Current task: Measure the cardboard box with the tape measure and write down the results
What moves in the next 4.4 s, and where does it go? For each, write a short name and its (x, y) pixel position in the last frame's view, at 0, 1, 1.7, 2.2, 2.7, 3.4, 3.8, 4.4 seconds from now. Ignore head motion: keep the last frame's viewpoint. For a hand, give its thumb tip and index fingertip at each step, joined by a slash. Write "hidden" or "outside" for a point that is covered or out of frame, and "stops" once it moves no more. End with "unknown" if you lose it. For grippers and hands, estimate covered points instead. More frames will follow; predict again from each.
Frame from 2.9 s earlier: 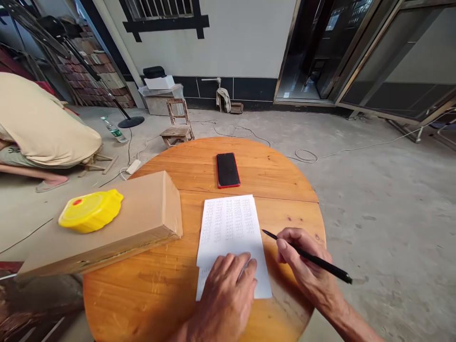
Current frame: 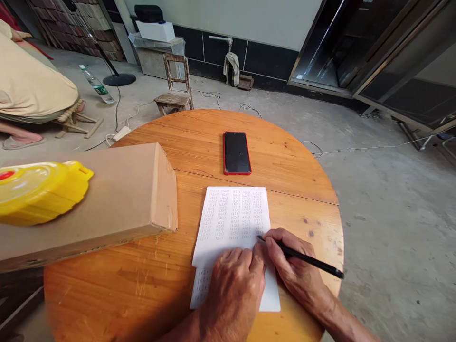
black pen: (301, 256) (303, 257) (304, 254) (303, 255) (309, 256) (305, 254) (316, 254) (308, 254)
right hand: (269, 239)/(264, 247) (270, 239)/(265, 248) (271, 238)/(266, 245) (270, 239)/(266, 247) (275, 238)/(271, 245) (272, 239)/(267, 247) (281, 236)/(277, 244) (276, 237)/(271, 245)

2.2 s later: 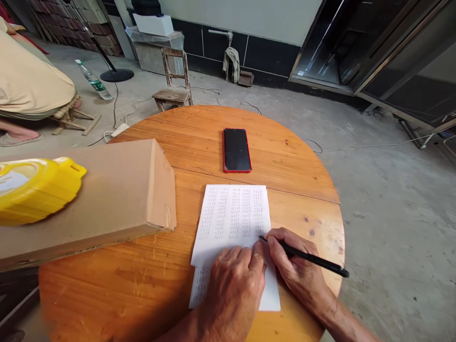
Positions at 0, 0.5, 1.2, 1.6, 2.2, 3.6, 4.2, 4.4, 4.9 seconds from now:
black pen: (304, 255) (310, 256) (306, 254) (318, 254) (309, 254) (306, 243) (286, 305) (278, 322) (275, 321)
left hand: (253, 263)/(261, 247) (253, 264)/(261, 246) (253, 263)/(263, 246) (253, 263)/(263, 244) (254, 262)/(264, 246) (255, 281)/(263, 262) (210, 339)/(224, 304) (214, 340)/(225, 304) (205, 331)/(218, 297)
right hand: (270, 238)/(266, 246) (275, 238)/(271, 245) (273, 238)/(267, 247) (282, 235)/(277, 243) (276, 236)/(271, 245) (283, 225)/(278, 220) (268, 283)/(252, 271) (261, 296)/(245, 287) (261, 297)/(245, 289)

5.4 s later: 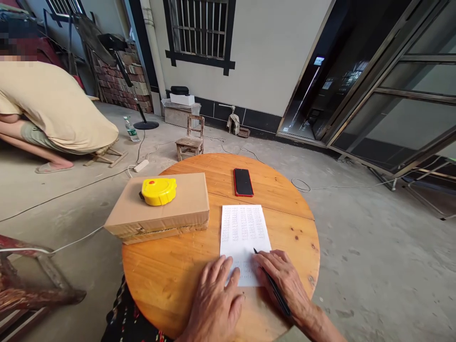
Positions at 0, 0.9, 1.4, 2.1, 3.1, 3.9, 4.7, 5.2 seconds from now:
black pen: (272, 283) (259, 251) (254, 237) stops
yellow tape measure: (158, 191) (158, 191) (194, 181) (247, 308) (276, 314) (239, 277) (256, 285) (275, 251)
cardboard box: (161, 208) (161, 208) (161, 208) (161, 208) (161, 208) (179, 221) (193, 223) (198, 221)
left hand: (236, 288)/(241, 269) (248, 292)/(238, 267) (238, 295)/(239, 271) (226, 300)/(228, 294) (85, 245)/(94, 230) (126, 269)/(117, 238) (143, 259)/(137, 235) (123, 234)/(124, 210)
right hand: (263, 265)/(253, 260) (196, 210)/(191, 197) (172, 191)/(180, 177) outside/(236, 298) (279, 333)/(254, 302) (243, 268)/(226, 244) (259, 273)/(241, 246) (261, 252)/(242, 247)

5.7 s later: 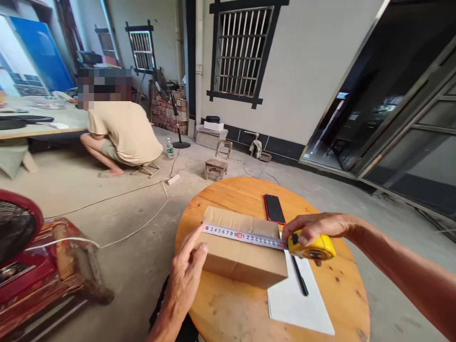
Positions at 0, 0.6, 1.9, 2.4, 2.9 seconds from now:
yellow tape measure: (311, 246) (326, 255) hidden hidden (296, 312)
left hand: (204, 243)/(204, 226) (205, 241)/(201, 225) (211, 252)/(212, 228) (211, 251)/(211, 228) (209, 262)/(194, 241)
right hand: (307, 246)/(289, 247) (321, 251)/(299, 255) unknown

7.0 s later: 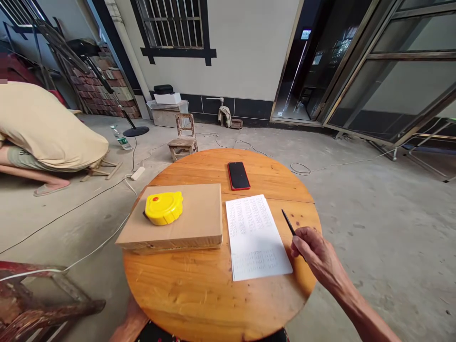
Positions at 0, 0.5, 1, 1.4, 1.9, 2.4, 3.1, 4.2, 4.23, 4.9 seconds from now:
black pen: (294, 232) (308, 236) (307, 246) (237, 231) (292, 229) (287, 241) (286, 219) (287, 264) (287, 264) (256, 196)
right hand: (297, 237)/(297, 246) (302, 242)/(305, 256) (297, 247)/(307, 270) (232, 227)/(223, 226) (284, 230)/(278, 229) (283, 240)/(278, 248) (281, 219)/(277, 230) (286, 262)/(279, 261) (286, 262)/(280, 261) (258, 197)/(251, 195)

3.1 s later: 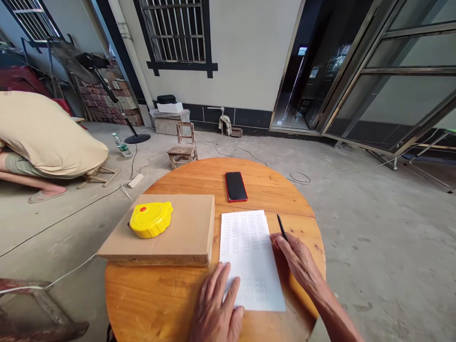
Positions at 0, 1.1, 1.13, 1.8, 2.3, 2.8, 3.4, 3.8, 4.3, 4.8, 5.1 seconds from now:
black pen: (284, 235) (285, 286) (286, 287) (253, 207) (259, 209) (265, 254) (305, 311) (308, 275) (264, 250) (263, 247) (262, 251)
left hand: (233, 302)/(238, 281) (237, 287)/(247, 268) (236, 287)/(247, 268) (230, 306)/(241, 306) (235, 299)/(245, 299) (237, 305)/(251, 299) (237, 303)/(250, 290) (240, 304)/(254, 292) (254, 304)/(263, 285) (223, 293)/(238, 275) (225, 290)/(241, 267)
right hand: (278, 235)/(274, 247) (284, 285)/(277, 282) (285, 285)/(278, 283) (255, 209)/(247, 206) (263, 212)/(256, 214) (271, 250)/(264, 256) (306, 293)/(298, 306) (298, 272)/(286, 269) (251, 247)/(246, 244) (239, 242)/(238, 248) (239, 247)/(238, 255)

